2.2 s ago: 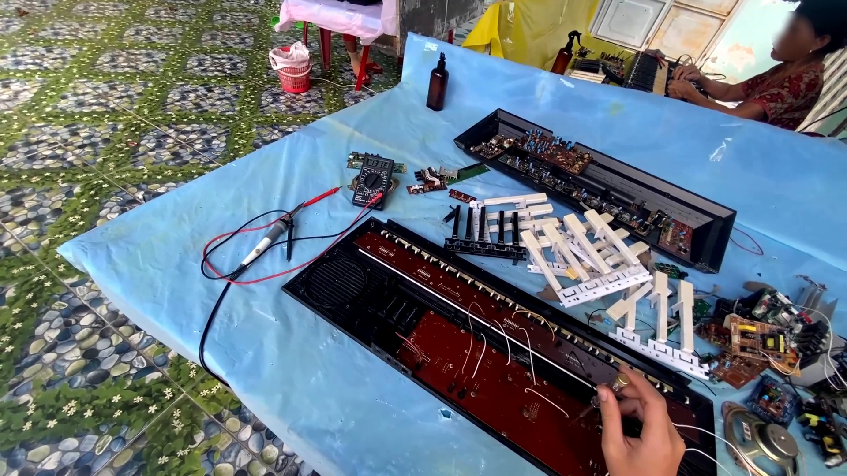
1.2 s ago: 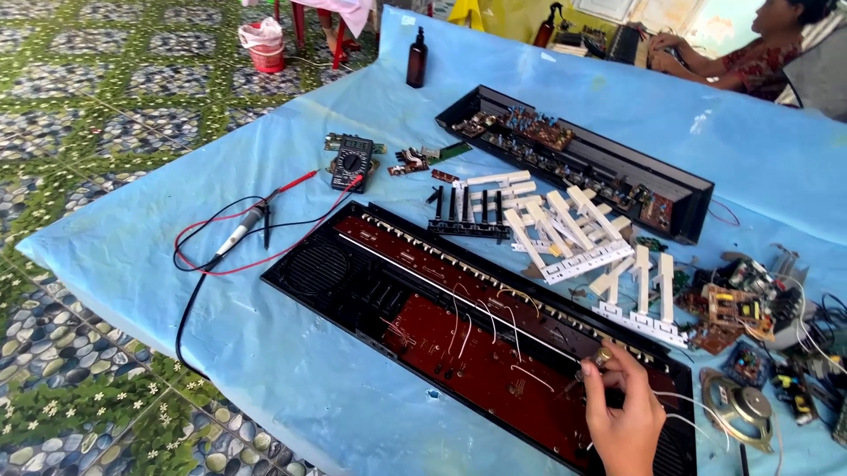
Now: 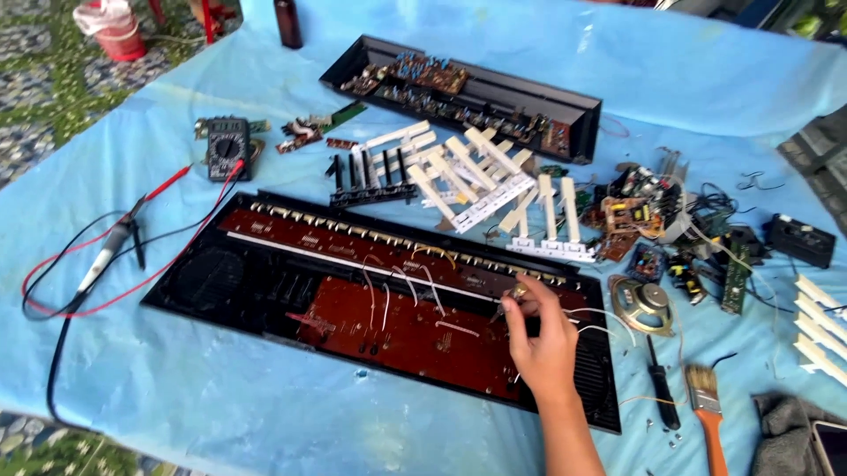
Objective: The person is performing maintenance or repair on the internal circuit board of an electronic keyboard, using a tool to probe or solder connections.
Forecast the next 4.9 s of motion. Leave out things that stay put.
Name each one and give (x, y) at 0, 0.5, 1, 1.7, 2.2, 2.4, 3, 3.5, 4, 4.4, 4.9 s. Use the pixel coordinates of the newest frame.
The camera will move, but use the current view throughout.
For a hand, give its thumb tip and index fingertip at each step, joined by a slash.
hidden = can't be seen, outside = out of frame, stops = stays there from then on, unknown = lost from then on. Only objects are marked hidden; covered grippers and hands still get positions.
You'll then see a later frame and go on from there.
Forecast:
right hand: (509, 302)/(523, 277) (515, 304)/(528, 278) (502, 306)/(514, 288) (508, 302)/(519, 287) (509, 299)/(517, 280) (504, 303)/(521, 303) (497, 309)/(516, 316) (520, 303)/(527, 306) (513, 307)/(521, 305) stops

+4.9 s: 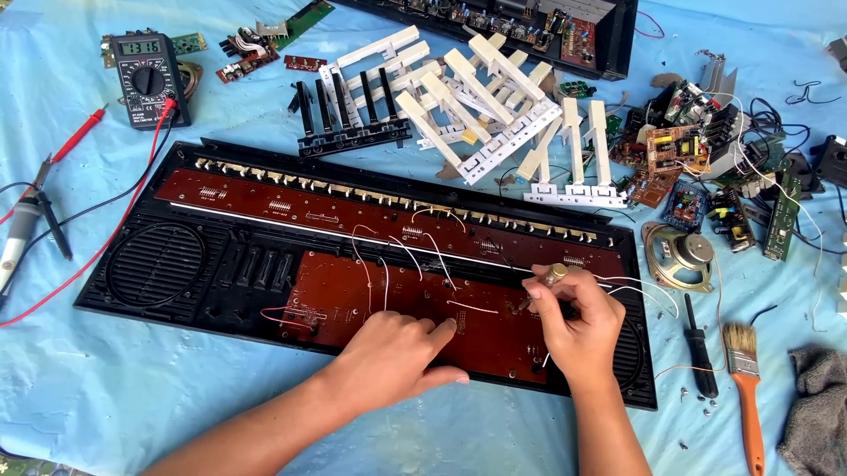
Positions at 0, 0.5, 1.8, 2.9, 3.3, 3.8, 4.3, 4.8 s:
small screwdriver with brass cap: (545, 283) (545, 283) (538, 283) (564, 285) (556, 285) (552, 281) (551, 278) (559, 302)
right hand: (533, 285)/(545, 287) (539, 282)/(538, 277) (525, 290)/(534, 280) (563, 281)/(573, 264) (556, 282)/(566, 263) (548, 279)/(560, 272) (553, 280)/(578, 248) (559, 282)/(584, 269)

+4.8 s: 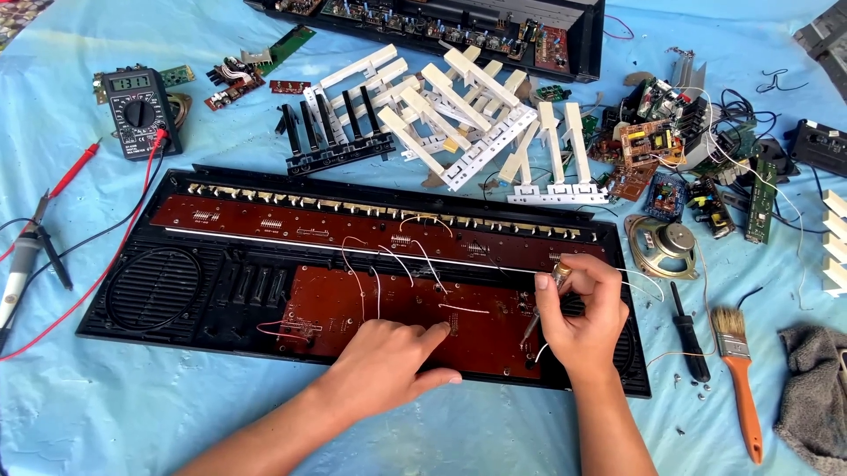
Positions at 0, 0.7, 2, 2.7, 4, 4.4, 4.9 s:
small screwdriver with brass cap: (547, 295) (540, 301) (546, 316) (545, 321) (532, 314) stops
left hand: (459, 379)/(440, 331) (459, 378)/(441, 329) (459, 379)/(440, 332) (458, 379)/(440, 332) (458, 365)/(447, 328) (453, 353)/(448, 330) (454, 356)/(434, 340)
right hand: (545, 276)/(568, 262) (539, 280)/(556, 267) (538, 293)/(569, 294) (546, 297)/(570, 294) (536, 294)/(537, 278) (532, 291)/(533, 276) (543, 292)/(537, 268)

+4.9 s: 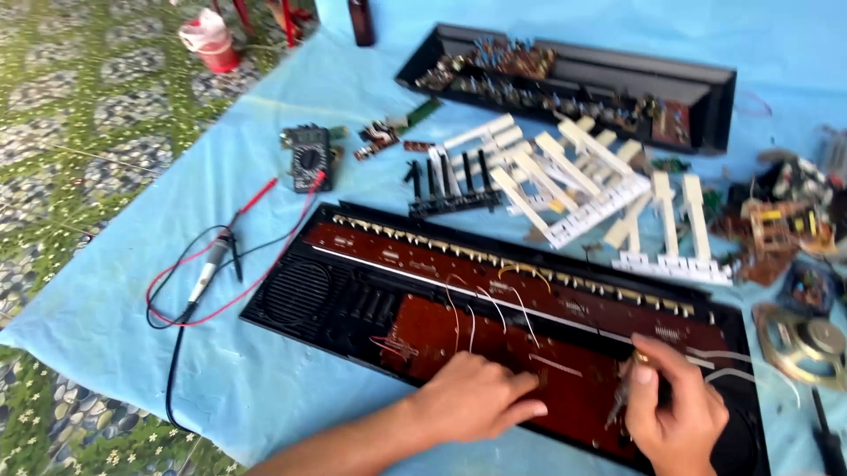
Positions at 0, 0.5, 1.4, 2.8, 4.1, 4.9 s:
small screwdriver with brass cap: (627, 382) (630, 378) (652, 364) (640, 358) (634, 370) (631, 368)
left hand: (544, 409)/(523, 391) (539, 409)/(521, 390) (530, 413)/(526, 386) (525, 416)/(528, 384) (540, 420)/(525, 389) (538, 417)/(506, 393)
right hand: (648, 363)/(644, 338) (636, 349)/(653, 336) (654, 351)/(660, 332) (641, 350)/(649, 338) (640, 367)/(654, 350) (643, 369)/(657, 353)

